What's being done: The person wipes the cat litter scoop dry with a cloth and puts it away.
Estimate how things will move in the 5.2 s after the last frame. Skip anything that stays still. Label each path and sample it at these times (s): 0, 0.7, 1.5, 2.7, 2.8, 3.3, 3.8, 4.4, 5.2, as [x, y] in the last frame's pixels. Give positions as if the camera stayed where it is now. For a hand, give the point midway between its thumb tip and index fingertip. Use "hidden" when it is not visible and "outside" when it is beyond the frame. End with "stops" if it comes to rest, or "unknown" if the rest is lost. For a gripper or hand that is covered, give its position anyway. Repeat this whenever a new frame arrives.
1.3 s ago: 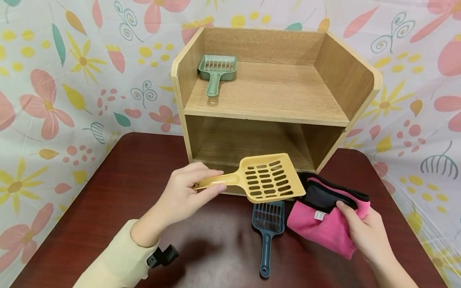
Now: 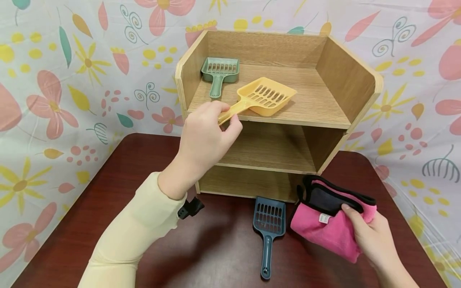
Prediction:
yellow litter scoop: [259, 98] [260, 95] [259, 81] [259, 77] stops
left hand: [240, 113] [268, 121] [273, 108] [266, 119] [264, 126] [257, 165] [250, 183] [254, 207] [269, 234]

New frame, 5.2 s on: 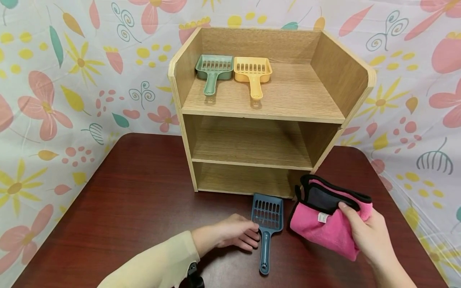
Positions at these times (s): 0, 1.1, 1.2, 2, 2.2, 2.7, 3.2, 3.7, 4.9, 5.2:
dark blue litter scoop: [267, 223] [258, 224] [258, 223] [255, 221] [256, 218] [259, 229] [248, 221] [251, 220] [257, 209] [256, 217]
pink cloth with black trim: [331, 216] [331, 216] [331, 216] [325, 214] [322, 215] [326, 208] [275, 219] [279, 222] [294, 213] [291, 225]
left hand: [266, 230] [262, 238] [259, 238] [250, 231] [251, 228] [250, 236] [255, 229] [256, 227] [252, 213] [254, 217]
right hand: [348, 203] [349, 205] [348, 204] [342, 203] [339, 202] [344, 201] [282, 231] [291, 206] [307, 195] [291, 205]

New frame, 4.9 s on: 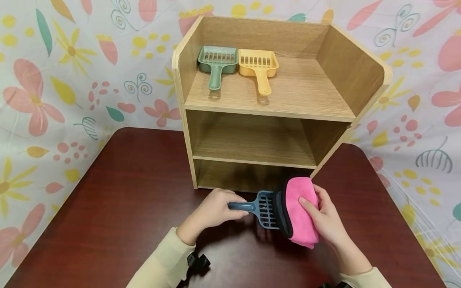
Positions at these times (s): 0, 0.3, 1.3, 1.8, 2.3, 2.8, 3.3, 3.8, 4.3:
dark blue litter scoop: [261, 209] [263, 217] [259, 229] [262, 232] [259, 216] [262, 196] [268, 188] stops
pink cloth with black trim: [297, 211] [295, 224] [291, 234] [291, 236] [294, 225] [283, 214] [280, 205] [287, 204] [292, 200]
left hand: [255, 212] [258, 216] [253, 225] [255, 225] [253, 213] [253, 200] [262, 205] stops
right hand: [310, 193] [294, 204] [276, 216] [277, 219] [290, 207] [298, 192] [286, 192] [296, 190] [302, 188]

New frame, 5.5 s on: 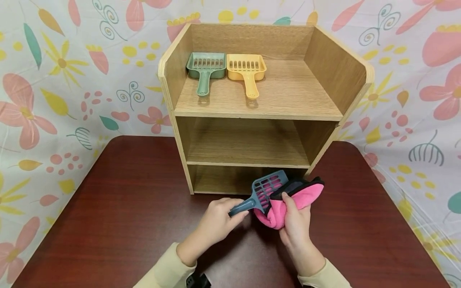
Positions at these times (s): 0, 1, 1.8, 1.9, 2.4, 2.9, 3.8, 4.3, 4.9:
dark blue litter scoop: [263, 195] [267, 193] [260, 196] [260, 195] [266, 191] [264, 194] [255, 204] [259, 208] [256, 208]
pink cloth with black trim: [287, 202] [272, 210] [283, 202] [284, 202] [274, 208] [279, 205] [284, 205] [285, 203] [290, 203]
left hand: [254, 208] [261, 213] [253, 210] [254, 210] [260, 211] [258, 212] [247, 215] [252, 214] [247, 214]
right hand: [298, 189] [280, 198] [294, 189] [295, 189] [283, 193] [289, 190] [284, 196] [288, 193] [292, 191]

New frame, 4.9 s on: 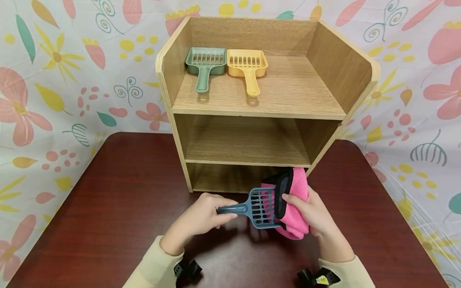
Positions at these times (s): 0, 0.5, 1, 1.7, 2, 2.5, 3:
dark blue litter scoop: [256, 208] [258, 217] [258, 224] [262, 238] [260, 229] [257, 217] [259, 228]
pink cloth with black trim: [290, 202] [285, 209] [288, 217] [277, 224] [280, 214] [289, 208] [277, 215]
left hand: [246, 214] [247, 217] [246, 221] [250, 229] [248, 222] [245, 213] [248, 221]
right hand: [293, 191] [282, 202] [282, 212] [269, 216] [275, 209] [287, 200] [271, 209]

